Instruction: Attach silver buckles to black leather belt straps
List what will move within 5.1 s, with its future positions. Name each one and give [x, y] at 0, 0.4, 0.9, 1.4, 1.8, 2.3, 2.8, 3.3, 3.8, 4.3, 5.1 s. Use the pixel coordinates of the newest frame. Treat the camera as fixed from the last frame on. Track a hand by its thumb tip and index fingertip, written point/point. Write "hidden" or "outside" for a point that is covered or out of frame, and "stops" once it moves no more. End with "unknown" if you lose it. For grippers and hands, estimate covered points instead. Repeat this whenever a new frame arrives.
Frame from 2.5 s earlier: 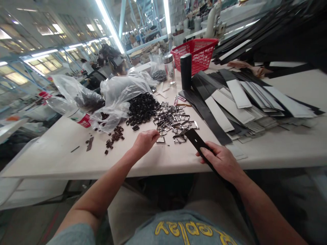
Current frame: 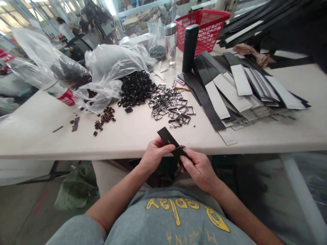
black leather belt strap: [192, 170] [180, 154] [180, 157] [179, 161] [187, 170] [214, 152] [204, 118] [211, 105] [209, 102] [204, 103] [201, 101]
silver buckle: [179, 150] [174, 148] [178, 148] [181, 148] [174, 157] [184, 156] [197, 154] [209, 138] [208, 134] [205, 134] [206, 136]
silver buckle: hidden hidden hidden hidden hidden hidden hidden hidden [175, 124] [162, 126] [161, 128]
left hand: [176, 146]/[173, 141] [171, 141]/[172, 138] unknown
right hand: [181, 156]/[178, 160] [176, 150]/[176, 152] unknown

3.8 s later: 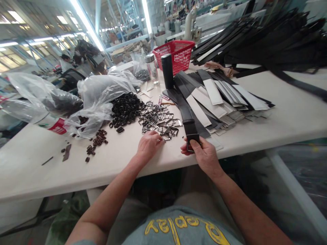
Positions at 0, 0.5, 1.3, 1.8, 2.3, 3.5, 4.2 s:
black leather belt strap: [187, 116] [182, 117] [179, 114] [177, 114] [177, 115] [175, 125] [178, 127]
silver buckle: [193, 145] [189, 145] [191, 147] [189, 146] [188, 147] [182, 155] [186, 155]
silver buckle: [163, 138] [152, 143] stops
black belt keeper loop: hidden hidden hidden [115, 130] [123, 128] [177, 144] [179, 150]
black belt keeper loop: [120, 130] [120, 130] [121, 129] [121, 129] [131, 135] stops
left hand: [163, 141]/[163, 141] [149, 146]/[148, 143] [133, 134]/[133, 134] [122, 130]/[120, 130] [122, 125]/[123, 128] [176, 148]/[175, 143] [181, 154]/[182, 150]
right hand: [189, 138]/[185, 140] [186, 141]/[184, 145] [185, 143]/[183, 146] [184, 143]/[183, 146] [182, 144]/[182, 147] [174, 153]/[173, 155] [175, 158]/[174, 156]

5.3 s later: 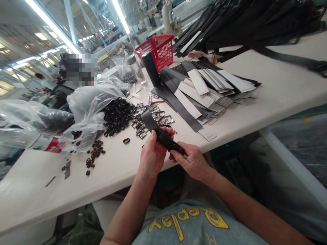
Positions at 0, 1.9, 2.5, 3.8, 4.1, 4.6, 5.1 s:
black leather belt strap: [155, 128] hidden [270, 59] stops
black leather belt strap: hidden hidden [170, 99] [185, 174] [169, 176] [165, 179] [168, 179]
silver buckle: [179, 151] hidden [278, 79] stops
left hand: [155, 129]/[164, 129] [144, 150]/[146, 145] [143, 150]/[145, 145] [177, 172]/[181, 169] [134, 169]/[151, 165] [150, 177]/[152, 164] [157, 182]/[160, 176]

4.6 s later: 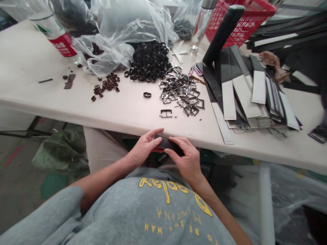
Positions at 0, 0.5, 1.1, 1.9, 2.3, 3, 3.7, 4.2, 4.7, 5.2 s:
black leather belt strap: [174, 148] [175, 149] [210, 145] [204, 148] [198, 144] [201, 146] [199, 144] [189, 152] [183, 154] [184, 156]
silver buckle: [166, 114] [166, 114] [166, 114] [171, 113] [189, 117] [192, 135] [191, 132] [189, 136] [188, 143] [189, 143]
left hand: [164, 139]/[164, 130] [165, 146]/[169, 143] [176, 150]/[171, 152] [175, 112]/[174, 113] [189, 118]/[189, 117] [187, 130]/[186, 123] [195, 138]/[187, 125] [190, 142]/[188, 136] [188, 146]/[187, 143] [190, 148]/[191, 143]
right hand: [167, 148]/[168, 139] [169, 146]/[170, 149] [199, 138]/[199, 139] [192, 141]/[190, 143] [192, 135]/[189, 139] [197, 138]/[197, 139] [193, 140]/[194, 135] [189, 146]/[185, 144] [186, 150]/[182, 147] [183, 146]/[184, 148]

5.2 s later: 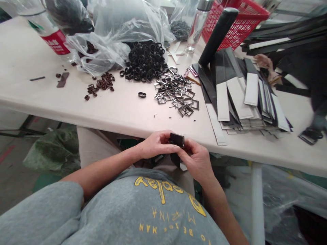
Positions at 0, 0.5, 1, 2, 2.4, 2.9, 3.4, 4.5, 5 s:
black leather belt strap: [176, 157] [175, 153] [177, 152] [180, 160] [183, 155] [189, 164] [232, 137] [242, 104] [233, 99]
silver buckle: [181, 144] [174, 130] [178, 136] [183, 146] [187, 143] [179, 150] hidden [209, 139] [201, 137]
left hand: [181, 149]/[183, 143] [174, 134]/[172, 132] [178, 138]/[176, 140] [180, 141]/[182, 138] [186, 145]/[189, 136] [179, 154]/[173, 151] [188, 162]/[189, 165] [204, 143]/[200, 144] [146, 96]/[146, 98]
right hand: [176, 146]/[177, 149] [175, 151]/[170, 158] [176, 150]/[172, 158] [178, 150]/[175, 157] [183, 147]/[178, 152] [185, 164]/[186, 173] [248, 142]/[230, 145] [217, 133]/[204, 133] [208, 129]/[199, 132]

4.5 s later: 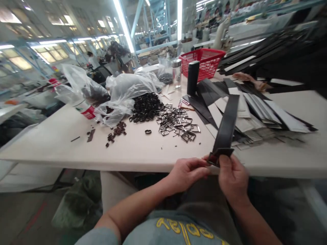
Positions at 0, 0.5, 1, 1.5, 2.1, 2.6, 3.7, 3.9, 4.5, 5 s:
black leather belt strap: [227, 122] [220, 119] [208, 126] [209, 128] [203, 129] [203, 130] [212, 133] [209, 134] [175, 154] [177, 148]
silver buckle: [214, 161] [208, 160] [200, 163] [201, 166] [200, 165] [200, 168] [212, 176] [214, 175] [221, 180] [219, 162]
black belt keeper loop: [148, 132] [148, 132] [192, 150] [196, 149] [196, 154] [197, 161] [210, 160] [210, 162] [218, 172] [214, 158]
left hand: [208, 168]/[208, 168] [149, 133]/[150, 135] [195, 149]/[192, 152] [200, 154]/[195, 147] [198, 154]/[200, 151] [202, 161]/[199, 160] [211, 166]/[209, 159] [211, 166]/[206, 165] [140, 140]/[140, 140] [142, 153]/[142, 145]
right hand: [218, 153]/[209, 156] [210, 151]/[205, 155] [201, 154]/[201, 163] [200, 158]/[204, 168] [197, 159]/[199, 164] [198, 164]/[199, 168] [212, 164]/[208, 169] [214, 164]/[208, 168] [220, 174]/[225, 182] [204, 138]/[202, 127]

